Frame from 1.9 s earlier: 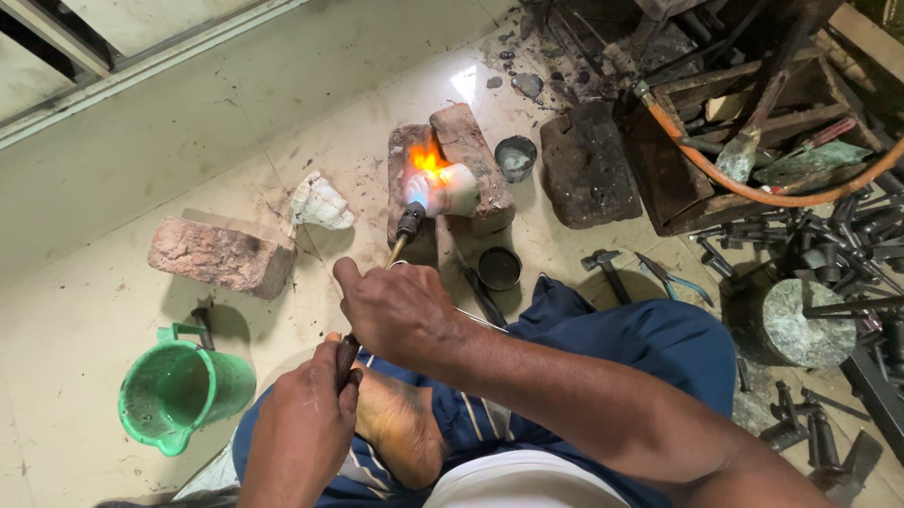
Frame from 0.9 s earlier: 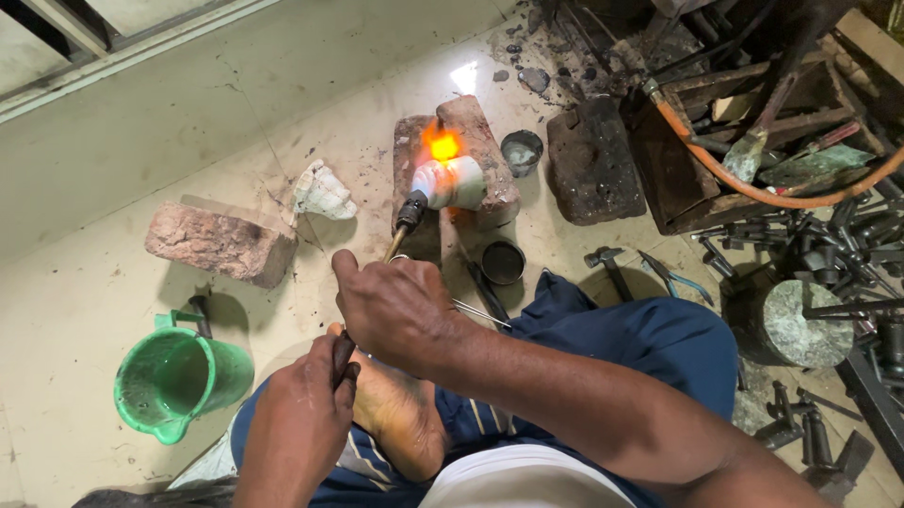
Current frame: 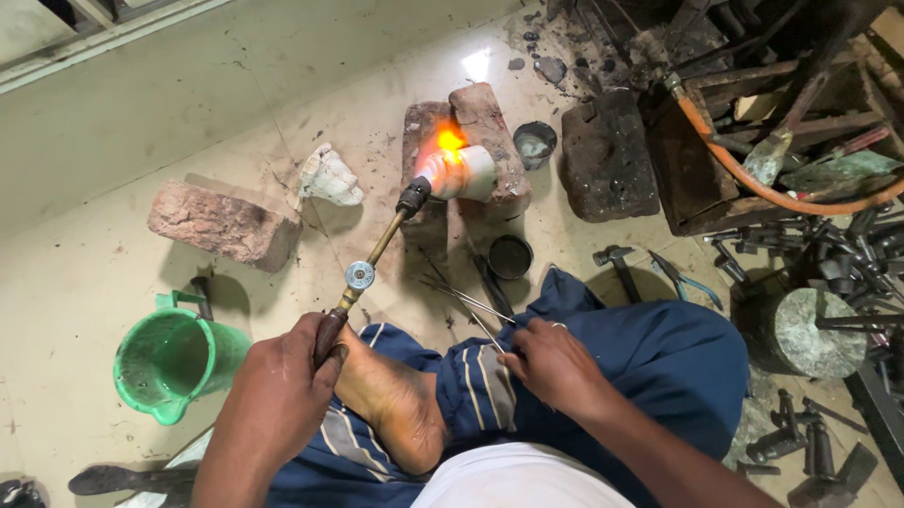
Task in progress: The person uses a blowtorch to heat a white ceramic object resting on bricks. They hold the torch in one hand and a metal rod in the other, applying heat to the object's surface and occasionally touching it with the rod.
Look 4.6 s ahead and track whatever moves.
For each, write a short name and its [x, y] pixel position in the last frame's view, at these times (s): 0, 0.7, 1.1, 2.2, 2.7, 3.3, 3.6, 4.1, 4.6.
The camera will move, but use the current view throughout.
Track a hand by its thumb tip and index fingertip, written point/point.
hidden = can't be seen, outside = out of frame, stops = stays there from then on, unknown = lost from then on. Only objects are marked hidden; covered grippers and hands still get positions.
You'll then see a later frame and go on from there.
long thin metal rod with looped end: [487, 332] [496, 311] [598, 298] [614, 161] [610, 160] [600, 174] stops
right hand: [502, 360]/[518, 348] [501, 336]/[510, 330] [628, 323]/[625, 312] [671, 164]/[662, 165] [658, 163]/[643, 165] [651, 173]/[636, 185] [652, 177]/[636, 177] stops

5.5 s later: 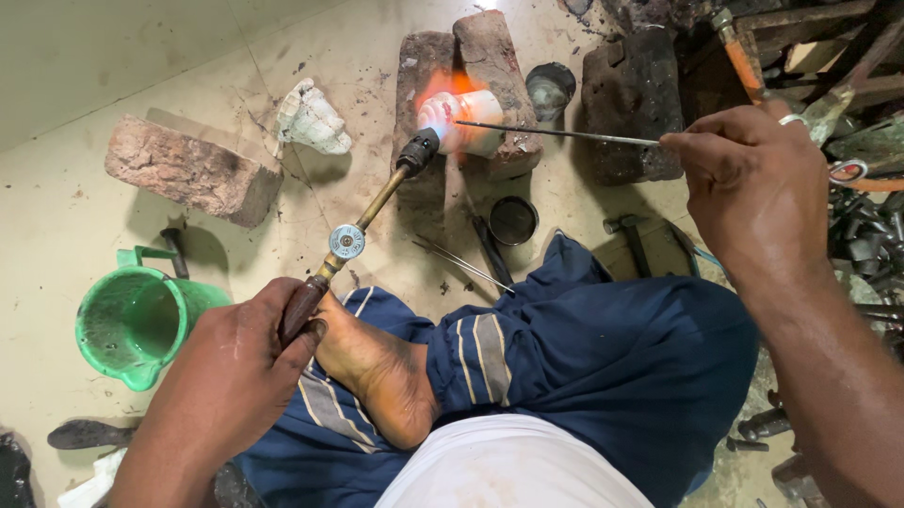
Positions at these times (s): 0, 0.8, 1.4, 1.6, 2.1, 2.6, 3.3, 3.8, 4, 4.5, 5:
brass blowtorch with wooden handle: [347, 240] [351, 238] [339, 237] [338, 236] [343, 243] [338, 242] [339, 241] [323, 244] [333, 246] stops
long thin metal rod with looped end: [634, 141] [631, 137] [624, 150] [624, 151] [610, 176] [567, 230] [569, 234] [569, 234] [571, 225] [570, 232] [569, 234]
left hand: [323, 332]/[306, 292] [325, 331]/[309, 288] [309, 334]/[298, 296] [309, 333]/[299, 297] [315, 336]/[299, 297] [307, 338]/[298, 303] [306, 340]/[295, 303] [290, 347]/[279, 299] [301, 343]/[293, 296] [300, 344]/[293, 304] [299, 342]/[290, 305]
right hand: [694, 145]/[675, 145] [683, 140]/[669, 145] [679, 160]/[662, 161] [676, 163]/[662, 163] [650, 195]/[643, 186] [598, 261]/[596, 244] [595, 265]/[593, 248] [594, 265]/[594, 247] [602, 260]/[598, 241] [600, 265]/[597, 249] [596, 266]/[593, 249]

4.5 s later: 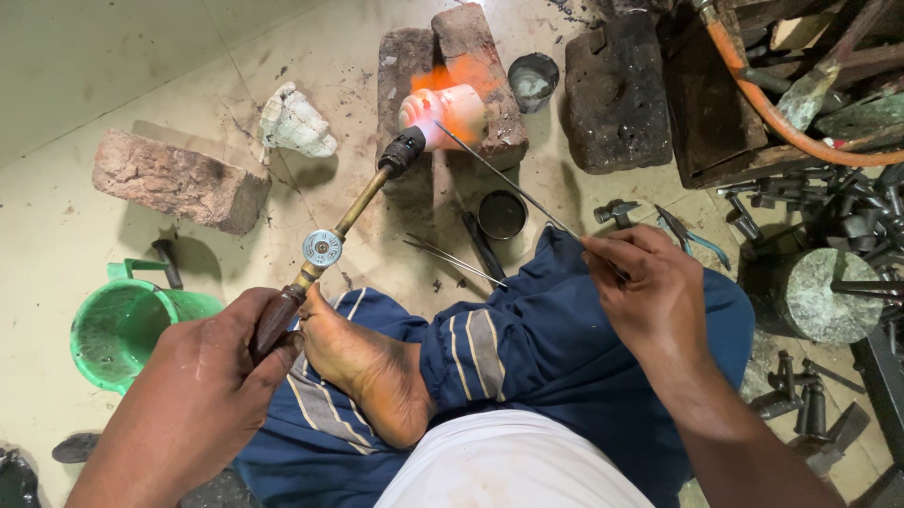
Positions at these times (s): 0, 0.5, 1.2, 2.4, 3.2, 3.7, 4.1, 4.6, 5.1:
brass blowtorch with wooden handle: [323, 247] [324, 246] [325, 244] [328, 215] [327, 200] [324, 184] stops
long thin metal rod with looped end: [559, 223] [558, 225] [559, 227] [571, 202] [587, 179] [586, 173] [585, 175] [587, 182] [590, 185]
left hand: [291, 348]/[283, 309] [291, 346]/[280, 309] [295, 344]/[284, 308] [298, 315]/[284, 290] [290, 303]/[281, 289] [284, 288]/[284, 272] [283, 285]/[280, 276] [287, 286]/[281, 273] [286, 283]/[282, 267]
right hand: [590, 255]/[587, 238] [587, 256]/[583, 239] [588, 257]/[584, 240] [604, 236]/[599, 211] [629, 209]/[623, 191] [631, 200]/[620, 183] [627, 201]/[620, 186] [628, 209]/[622, 194] [631, 213]/[623, 196]

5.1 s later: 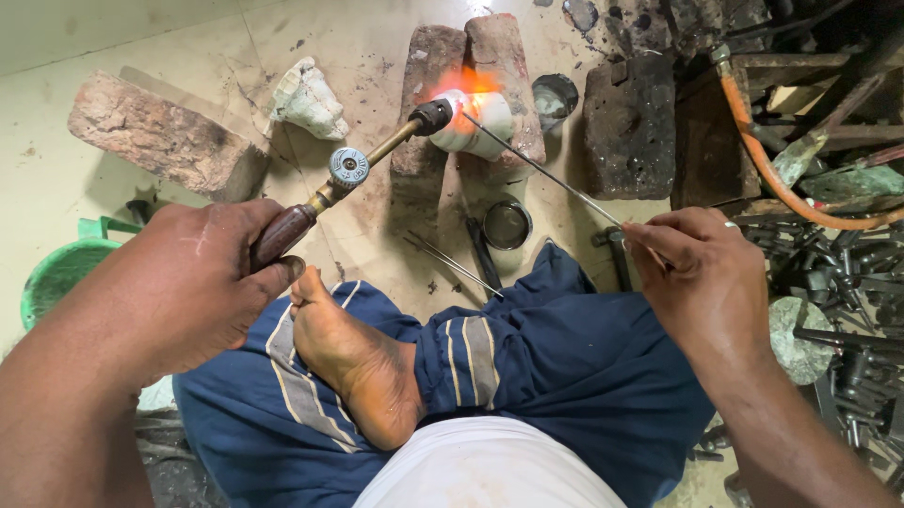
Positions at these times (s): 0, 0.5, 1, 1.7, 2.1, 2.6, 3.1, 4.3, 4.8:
long thin metal rod with looped end: [600, 210] [598, 202] [598, 191] [600, 188] [599, 185] [600, 180] [601, 176] [608, 179] [607, 183]
left hand: [294, 269]/[288, 251] [297, 266]/[282, 249] [292, 263]/[280, 253] [299, 258]/[276, 252] [294, 256]/[270, 246] [294, 257]/[278, 232] [290, 259]/[278, 233] [296, 264]/[279, 238] [294, 267]/[275, 241]
right hand: [636, 242]/[632, 225] [635, 232]/[630, 215] [638, 223]/[631, 204] [638, 220]/[631, 202] [637, 216]/[630, 202] [642, 212]/[630, 195] [641, 205]/[631, 190] [645, 209]/[637, 193] [646, 214]/[639, 196]

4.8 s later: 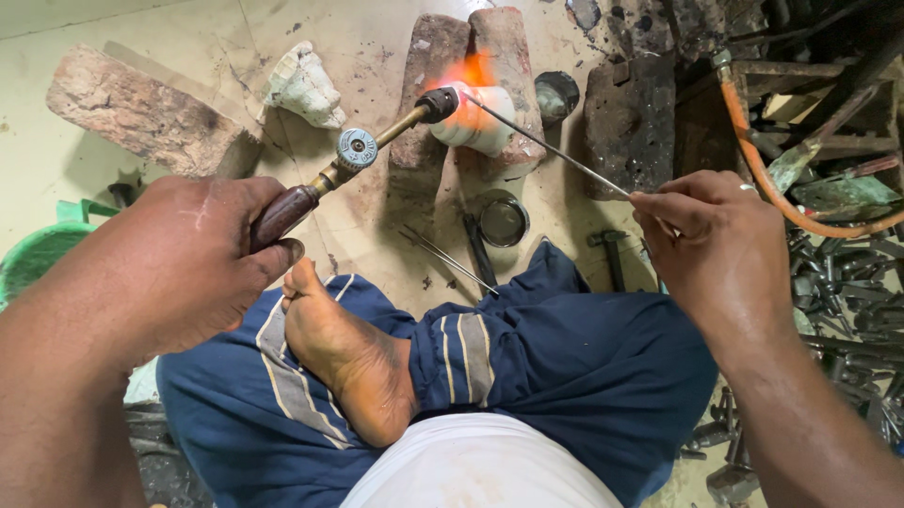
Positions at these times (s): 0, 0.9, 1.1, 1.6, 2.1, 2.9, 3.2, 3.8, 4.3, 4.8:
brass blowtorch with wooden handle: [357, 152] [332, 214] [341, 207] [348, 190] [348, 187] [350, 184] [344, 182] [346, 182] [282, 173] [334, 244]
long thin metal rod with looped end: [607, 183] [605, 224] [597, 221] [599, 213] [600, 210] [600, 207] [598, 204] [599, 189] [612, 218] [585, 244]
left hand: [290, 259]/[270, 230] [276, 311]/[277, 272] [287, 304]/[286, 273] [289, 292]/[287, 260] [290, 286]/[291, 255] [291, 285]/[291, 250] [282, 282]/[285, 252] [282, 284]/[285, 254] [253, 294]/[247, 236] [291, 336]/[289, 291]
right hand: [645, 216]/[639, 197] [640, 260]/[639, 240] [630, 254]/[629, 237] [631, 247]/[630, 227] [632, 242]/[633, 223] [631, 238]/[632, 219] [629, 234]/[631, 215] [629, 221]/[629, 202] [634, 248]/[638, 235] [613, 279]/[609, 260]

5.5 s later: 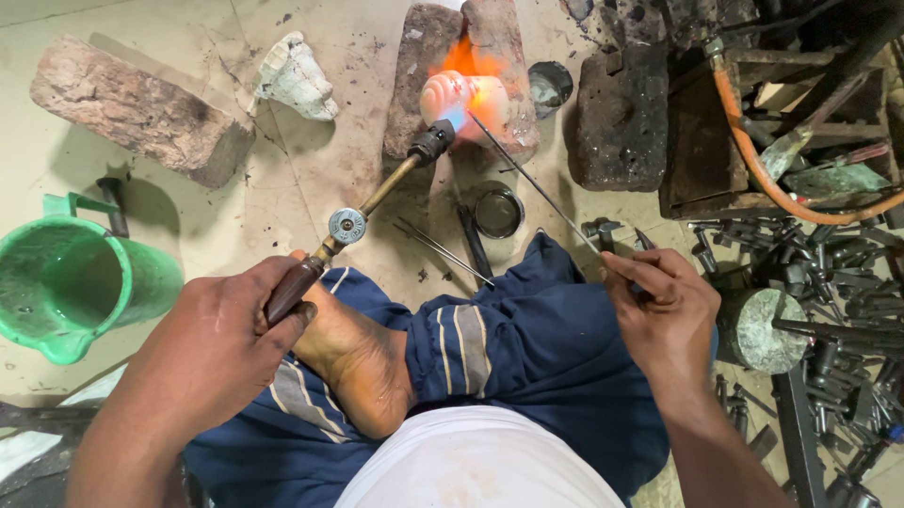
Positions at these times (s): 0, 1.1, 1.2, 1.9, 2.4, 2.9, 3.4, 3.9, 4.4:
brass blowtorch with wooden handle: [349, 226] [346, 228] [346, 227] [344, 224] [344, 223] [341, 221] [330, 229] [339, 232] [301, 218]
left hand: [312, 316]/[302, 264] [301, 320]/[299, 271] [300, 319]/[301, 269] [298, 317]/[297, 270] [298, 319]/[297, 271] [295, 316]/[296, 267] [282, 325]/[285, 285] [292, 325]/[293, 276] [261, 323]/[255, 282]

